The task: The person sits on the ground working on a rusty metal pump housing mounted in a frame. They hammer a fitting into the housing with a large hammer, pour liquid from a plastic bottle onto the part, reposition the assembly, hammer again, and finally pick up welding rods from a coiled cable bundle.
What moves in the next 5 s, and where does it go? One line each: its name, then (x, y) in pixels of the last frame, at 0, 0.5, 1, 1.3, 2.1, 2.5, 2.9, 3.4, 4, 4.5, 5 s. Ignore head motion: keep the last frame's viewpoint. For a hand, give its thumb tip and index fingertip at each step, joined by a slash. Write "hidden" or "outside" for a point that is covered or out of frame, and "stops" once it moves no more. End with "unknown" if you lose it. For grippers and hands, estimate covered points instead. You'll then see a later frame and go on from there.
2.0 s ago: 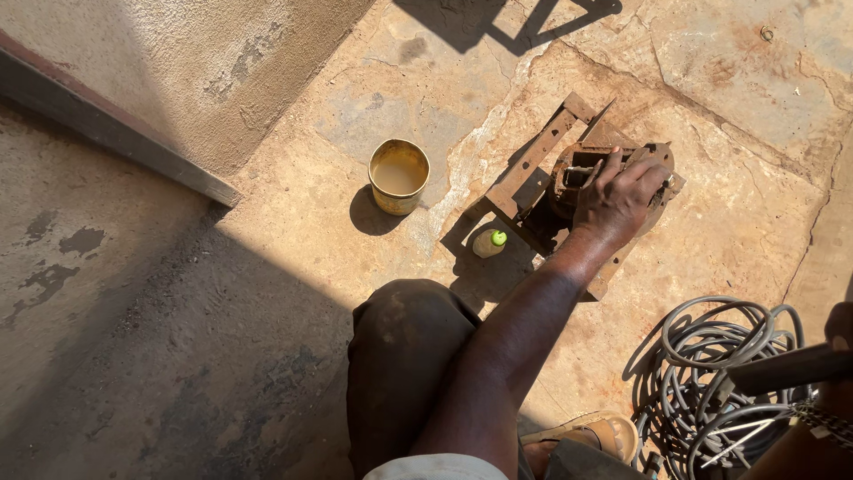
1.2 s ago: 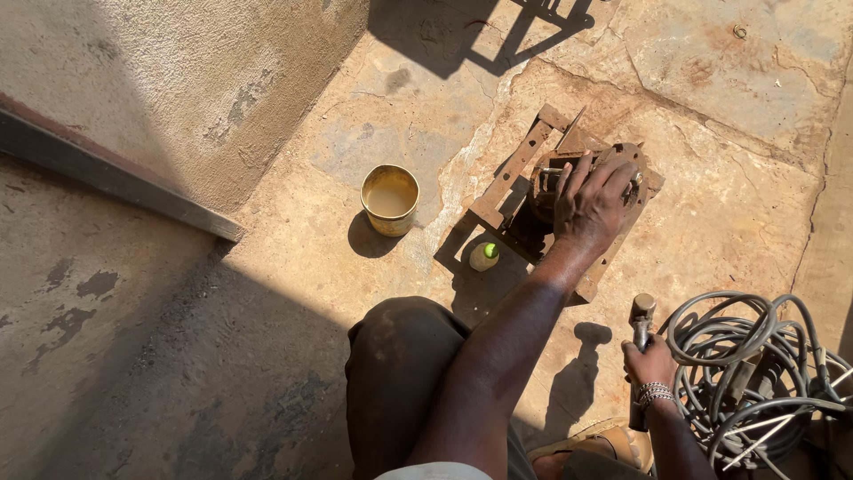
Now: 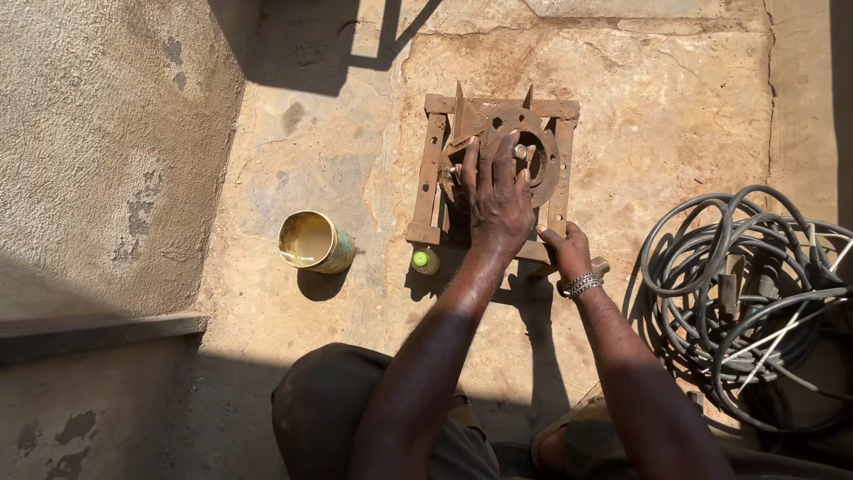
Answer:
short-handled sledge hammer: (584, 277) (605, 313) stops
small plastic bottle with green cap: (425, 261) (425, 261) (425, 261) (425, 264) (369, 248) (384, 200) (414, 217) (412, 209) (409, 212) (405, 214) (374, 253)
left hand: (524, 174)/(513, 132) (526, 190)/(499, 131) (406, 285)/(399, 248) (436, 286)/(408, 253) (392, 250)/(360, 236) (397, 220)/(372, 178) (407, 236)/(397, 199) (418, 222)/(402, 197) (413, 222)/(397, 198) (408, 229)/(394, 199) (387, 269)/(372, 238)
right hand: (534, 221)/(539, 220) (553, 236)/(569, 220) (683, 446)/(662, 334) (642, 423)/(613, 343) (592, 359)/(553, 274) (592, 340)/(560, 248) (658, 378)/(629, 308) (642, 350)/(609, 291) (640, 354)/(611, 294) (631, 358)/(596, 292) (623, 349)/(592, 289)

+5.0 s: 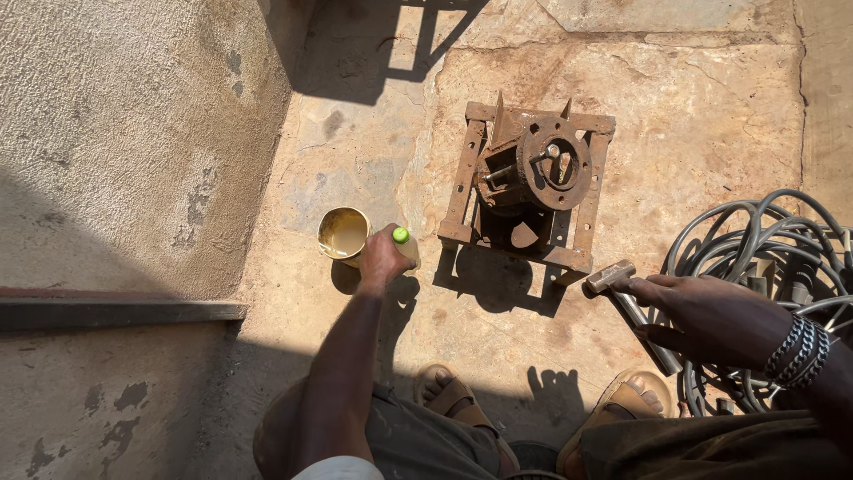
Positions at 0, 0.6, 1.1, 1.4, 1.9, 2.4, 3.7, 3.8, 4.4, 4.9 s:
short-handled sledge hammer: (625, 307) (625, 307) (625, 307) (627, 302) (622, 296) (662, 234) (600, 190) (603, 186) (596, 188) (674, 173)
small plastic bottle with green cap: (404, 247) (425, 255) stops
long steel bolt: (545, 155) (545, 155) (545, 155) (546, 151) (554, 143) (559, 144) hidden hidden hidden (563, 149)
left hand: (416, 263)/(403, 234) (432, 262)/(419, 237) (463, 182)/(466, 159) (520, 178)/(535, 144) (542, 155)/(551, 134) (540, 154)/(551, 130) (557, 163)/(568, 126) (559, 161)/(570, 123) (546, 154)/(561, 135) (545, 163)/(557, 142)
right hand: (645, 336)/(615, 279) (650, 331)/(616, 273) (646, 323)/(633, 281) (627, 312)/(632, 288) (622, 312)/(634, 297) (646, 217)/(645, 230) (597, 173)/(589, 182) (601, 173)/(593, 181) (593, 171)/(587, 177) (666, 159)/(651, 156)

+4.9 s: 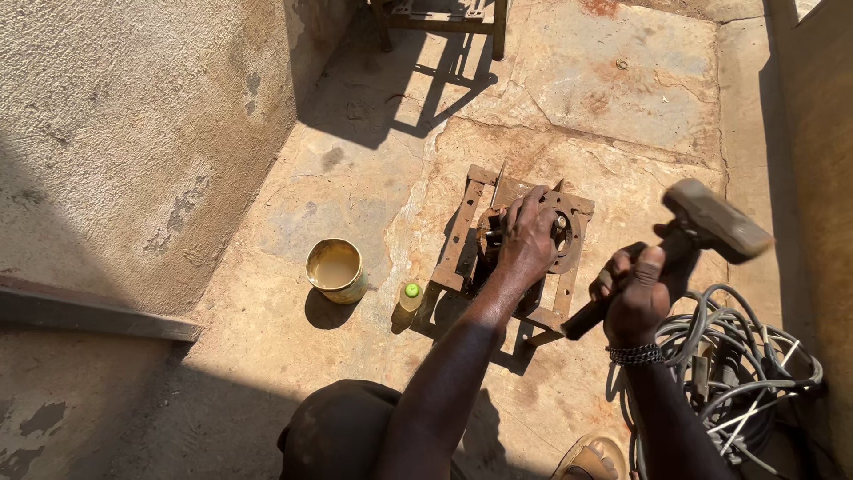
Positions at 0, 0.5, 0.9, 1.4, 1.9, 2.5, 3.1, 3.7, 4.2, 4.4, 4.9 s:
short-handled sledge hammer: (670, 259) (610, 263) (587, 262) (676, 257) (614, 267) (623, 260) (622, 268) (584, 274) (715, 252) (762, 296) (620, 262)
rusty pump housing in metal frame: (514, 249) (507, 246) (508, 246) (511, 245) (502, 246) (503, 247) (496, 240) (494, 242) (497, 243) (497, 239) (485, 243)
long steel bolt: (560, 223) (555, 221) (555, 223) (555, 224) (543, 226) (541, 225) (532, 223) (528, 227) (527, 224) (528, 221) (513, 227)
left hand: (537, 232)/(550, 216) (535, 226)/(549, 211) (540, 221)/(548, 218) (533, 229)/(545, 223) (525, 219)/(536, 211) (525, 228)/(538, 218) (515, 233)/(528, 205) (518, 222)/(525, 222) (513, 226)/(525, 219) (512, 231)/(526, 223) (495, 230)/(511, 211)
right hand: (665, 246)/(649, 242) (599, 257)/(595, 254) (578, 258)/(581, 263) (670, 250)/(661, 247) (598, 264)/(599, 260) (619, 261)/(612, 252) (603, 260)/(598, 254) (569, 269)/(571, 268) (701, 271)/(688, 266) (818, 276)/(781, 296) (607, 261)/(601, 254)

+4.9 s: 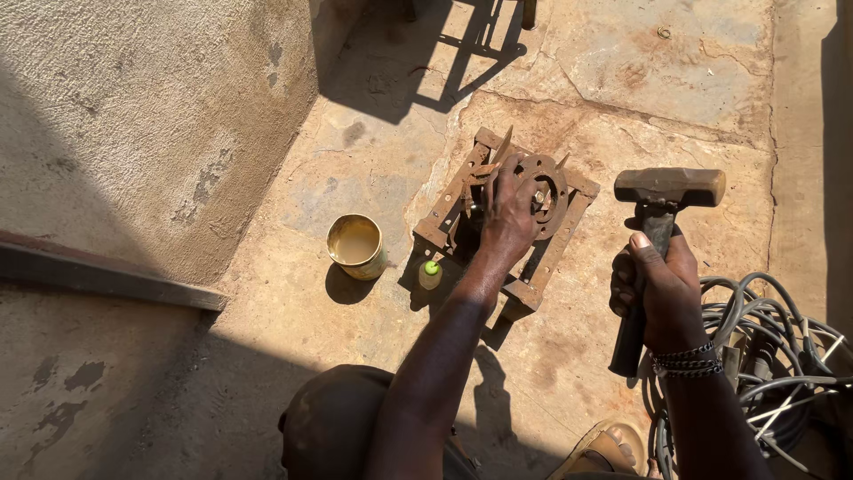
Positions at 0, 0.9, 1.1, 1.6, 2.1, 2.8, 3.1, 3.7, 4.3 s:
short-handled sledge hammer: (652, 240) (557, 300) (565, 294) (615, 304) (683, 304) (659, 294) (645, 300) (629, 295) (619, 306)
rusty pump housing in metal frame: (507, 220) (508, 217) (512, 216) (537, 225) (527, 226) (533, 224) (537, 225) (537, 225) (547, 223)
long steel bolt: (538, 199) (561, 193) (561, 193) (561, 193) (542, 221) (575, 210) (589, 210) (597, 211) (599, 206)
left hand: (518, 207)/(536, 187) (533, 222)/(494, 163) (534, 217)/(501, 163) (600, 237)/(558, 176) (599, 210)/(586, 169) (606, 215)/(589, 206) (601, 218)/(584, 213) (580, 217)/(585, 210) (569, 218)/(579, 202)
right hand: (637, 239)/(631, 232) (548, 274)/(558, 276) (554, 268)/(559, 271) (598, 273)/(594, 272) (659, 291)/(663, 285) (640, 295)/(647, 285) (625, 297)/(632, 288) (606, 296)/(613, 290) (600, 301)/(603, 295)

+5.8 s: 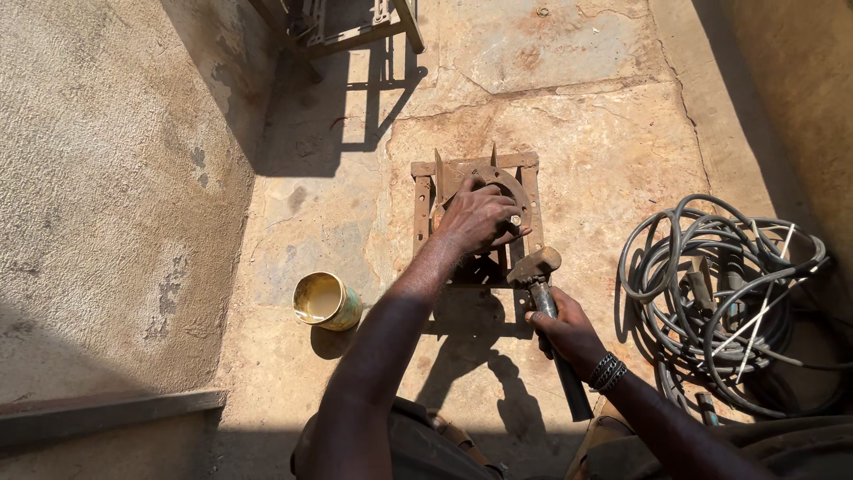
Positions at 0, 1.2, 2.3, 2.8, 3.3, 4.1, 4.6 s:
short-handled sledge hammer: (545, 305) (579, 315) (592, 335) (582, 319) (586, 290) (485, 285) (497, 285)
rusty pump housing in metal frame: (477, 217) (500, 220) (487, 223) (483, 222) (480, 222) stops
long steel bolt: (514, 220) (546, 189) (594, 288) stops
left hand: (511, 229)/(520, 213) (580, 192)/(577, 194) (513, 247)/(498, 214) (510, 219)/(483, 199) (523, 190)/(508, 194) (509, 182)/(521, 163) (506, 183)/(522, 158)
right hand: (528, 314)/(530, 304) (565, 299)/(570, 301) (576, 324)/(581, 332) (563, 309)/(567, 314) (566, 288)/(571, 283) (491, 274)/(477, 280) (498, 279)/(486, 290)

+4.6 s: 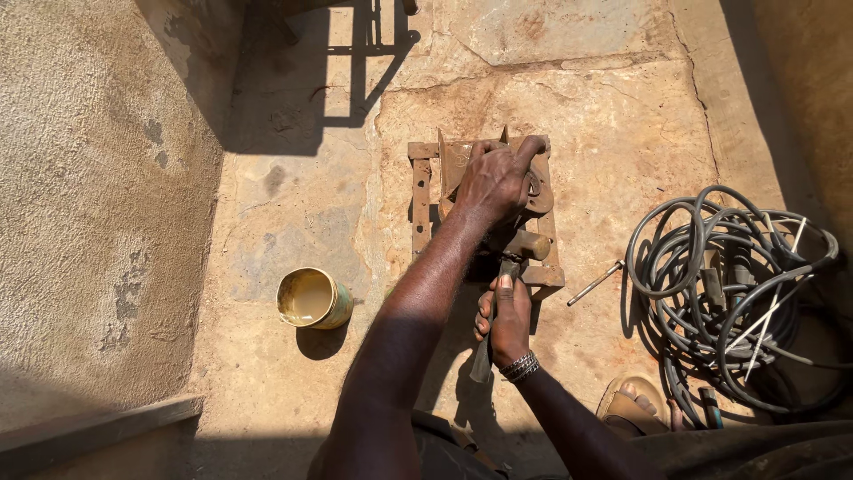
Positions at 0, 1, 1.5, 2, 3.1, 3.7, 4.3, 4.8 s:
short-handled sledge hammer: (507, 283) (526, 293) (598, 341) (581, 338) (596, 328) stops
small plastic bottle with green cap: (403, 301) (403, 301) (403, 301) hidden (397, 303) (382, 245) (409, 240) (409, 239)
left hand: (520, 170)/(539, 141) (520, 169)/(531, 151) (538, 205)/(546, 189) (508, 222)/(529, 204) (419, 301)/(384, 281) (384, 268)/(369, 211) (398, 255)/(386, 233) (400, 256)/(386, 235)
right hand: (509, 277)/(494, 287) (517, 292)/(519, 304) (602, 355)/(612, 347) (586, 355)/(596, 344) (616, 326)/(612, 324) stops

